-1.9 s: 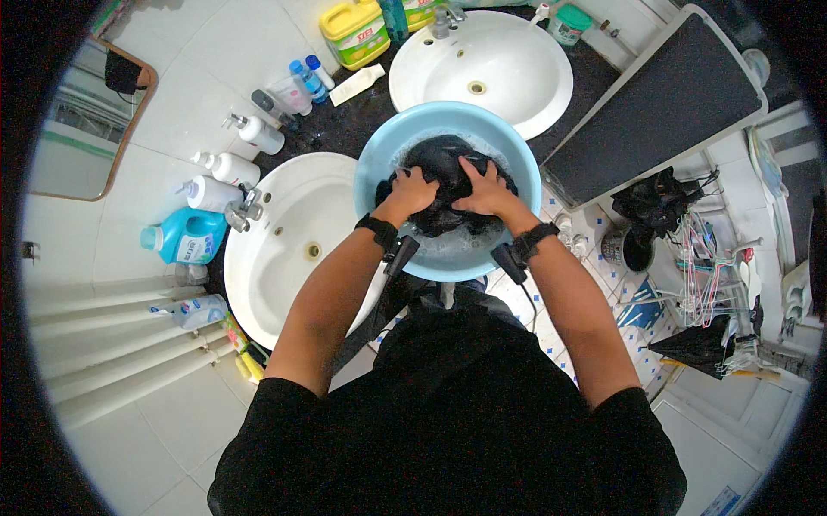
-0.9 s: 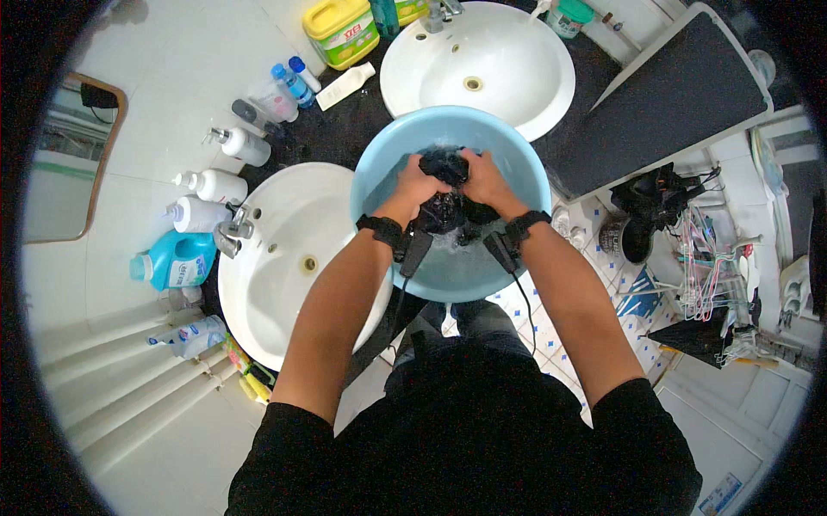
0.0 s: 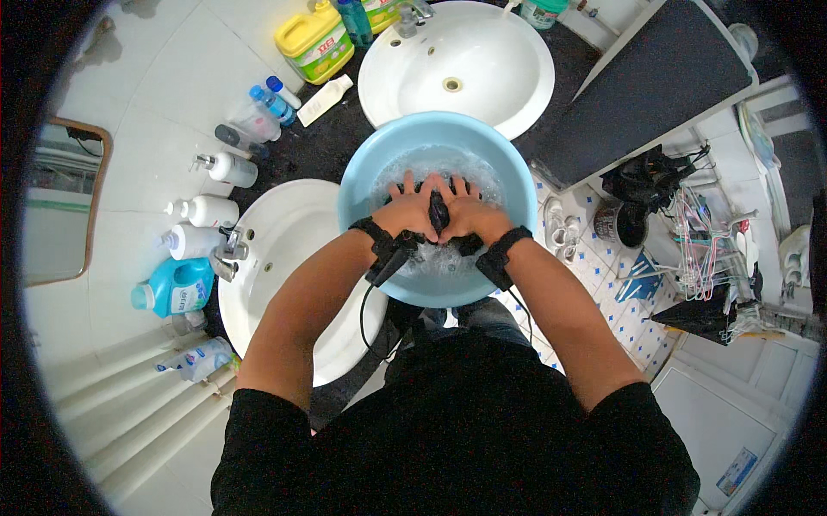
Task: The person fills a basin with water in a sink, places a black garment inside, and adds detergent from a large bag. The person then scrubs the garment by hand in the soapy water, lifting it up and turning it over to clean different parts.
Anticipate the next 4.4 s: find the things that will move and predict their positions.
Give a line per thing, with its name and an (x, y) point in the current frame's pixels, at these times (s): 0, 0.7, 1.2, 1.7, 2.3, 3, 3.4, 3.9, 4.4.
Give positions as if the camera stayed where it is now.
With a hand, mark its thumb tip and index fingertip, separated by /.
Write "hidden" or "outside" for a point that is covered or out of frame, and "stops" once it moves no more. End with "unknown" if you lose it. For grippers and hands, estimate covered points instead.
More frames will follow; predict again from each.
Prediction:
black garment: (438, 212) (436, 210) (431, 209) (443, 219) (441, 204) (441, 231) (435, 211) (420, 198) (427, 198)
left hand: (432, 240)/(429, 173) (431, 201)/(418, 184) (416, 226)/(417, 201) (434, 245)/(421, 228) (433, 191)/(434, 200) (451, 189)/(450, 176) (418, 178)/(406, 174) (331, 148)/(333, 133) (262, 138)/(275, 134)
right hand: (444, 243)/(436, 174) (440, 201)/(441, 181) (461, 213)/(438, 197) (452, 212)/(437, 181) (459, 195)/(453, 163) (444, 187)/(448, 170) (472, 189)/(474, 174) (523, 154)/(517, 141) (584, 129)/(570, 117)

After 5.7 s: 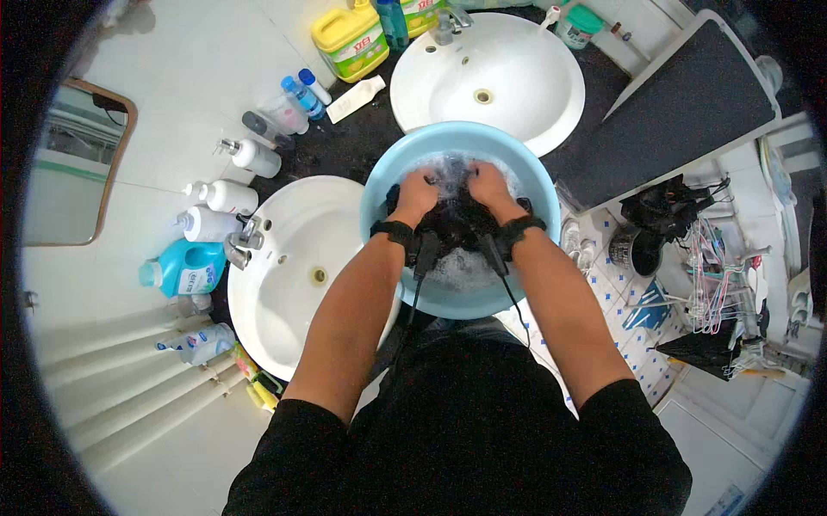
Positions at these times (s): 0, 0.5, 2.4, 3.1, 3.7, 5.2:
black garment: (456, 217) (458, 213) (452, 233) (466, 239) (464, 250) (484, 225)
left hand: (435, 184)/(437, 174) (384, 173)/(390, 165) (356, 216)/(351, 214) (396, 257)/(385, 246) (364, 219)/(357, 224) (465, 201)/(484, 192)
right hand: (467, 176)/(467, 168) (523, 168)/(516, 161) (526, 250)/(524, 244) (531, 254)/(549, 248) (562, 216)/(578, 230) (515, 179)/(517, 187)

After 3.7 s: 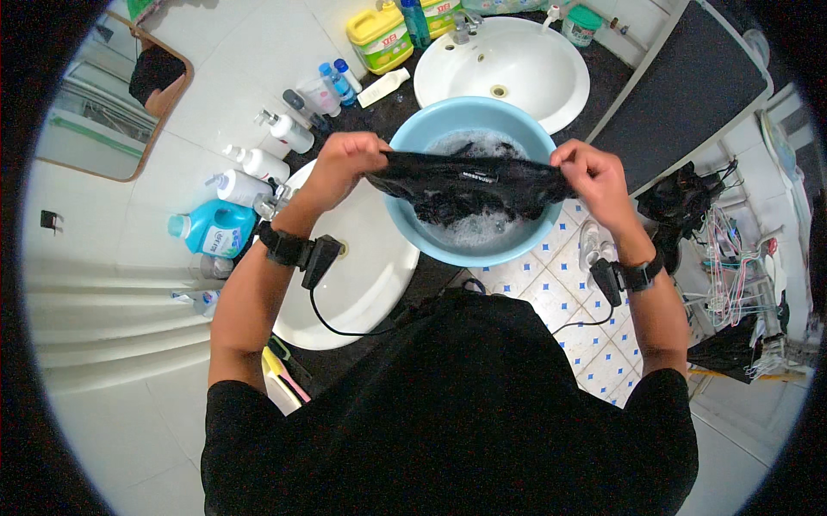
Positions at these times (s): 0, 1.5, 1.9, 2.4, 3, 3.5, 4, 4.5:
black garment: (472, 184) (495, 180) (499, 186) (495, 182) (445, 181) (475, 194) (469, 200) (457, 207)
left hand: (385, 154)/(379, 159) (477, 156)/(494, 149) (493, 164)/(512, 152) (471, 178)/(493, 143) (476, 189)/(499, 149) (464, 183)/(495, 155) (458, 171)/(489, 149) (460, 176)/(487, 156)
right hand: (562, 160)/(578, 175) (520, 136)/(524, 148) (507, 125)/(513, 143) (520, 132)/(530, 144) (490, 160)/(483, 136) (491, 146)/(491, 118) (486, 143)/(486, 115) (475, 144)/(476, 118)

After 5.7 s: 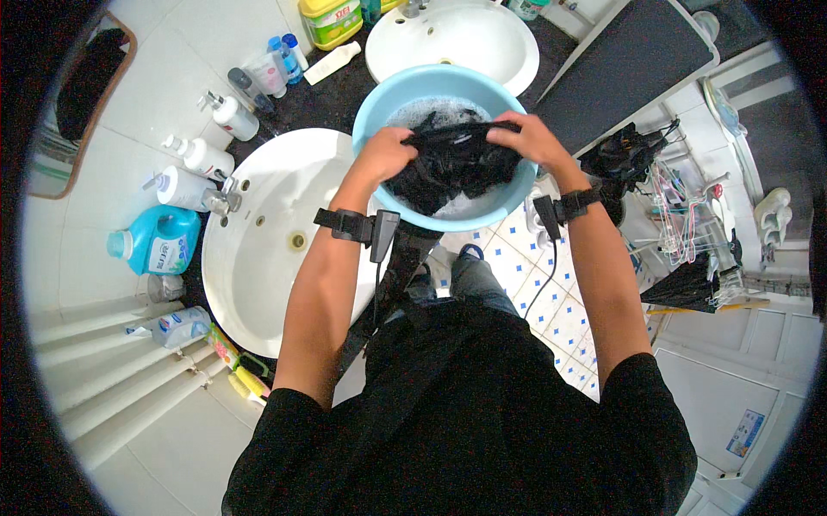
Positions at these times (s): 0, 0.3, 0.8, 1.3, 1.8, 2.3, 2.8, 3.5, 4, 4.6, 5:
left hand: (420, 153)/(421, 142) (442, 206)/(443, 195) (442, 203)/(442, 201) (439, 212)/(423, 207) (406, 174)/(414, 169) (385, 150)/(402, 147) (408, 173)/(395, 164) (407, 169)/(397, 167) (435, 162)/(465, 141) (446, 165)/(478, 135) (448, 163)/(472, 130)
right hand: (489, 135)/(491, 125) (477, 207)/(461, 203) (473, 191)/(460, 182) (469, 189)/(451, 174) (526, 137)/(524, 125) (533, 134)/(520, 129) (519, 179)/(527, 166) (517, 154)/(520, 155) (459, 142)/(469, 142) (467, 134)/(464, 112) (469, 124)/(466, 105)

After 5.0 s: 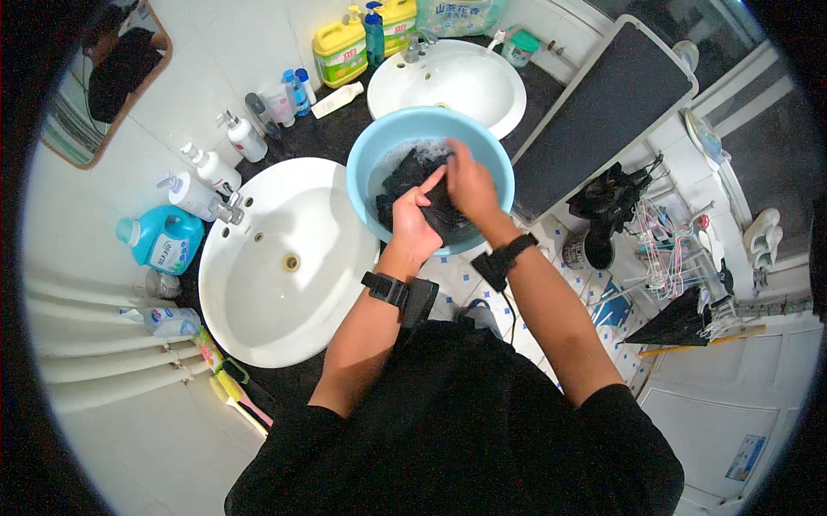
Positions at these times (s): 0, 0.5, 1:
left hand: (427, 192)/(451, 165) (415, 179)/(444, 154) (400, 189)/(441, 158)
right hand: (449, 160)/(448, 143) (427, 159)/(423, 142) (467, 134)/(478, 141)

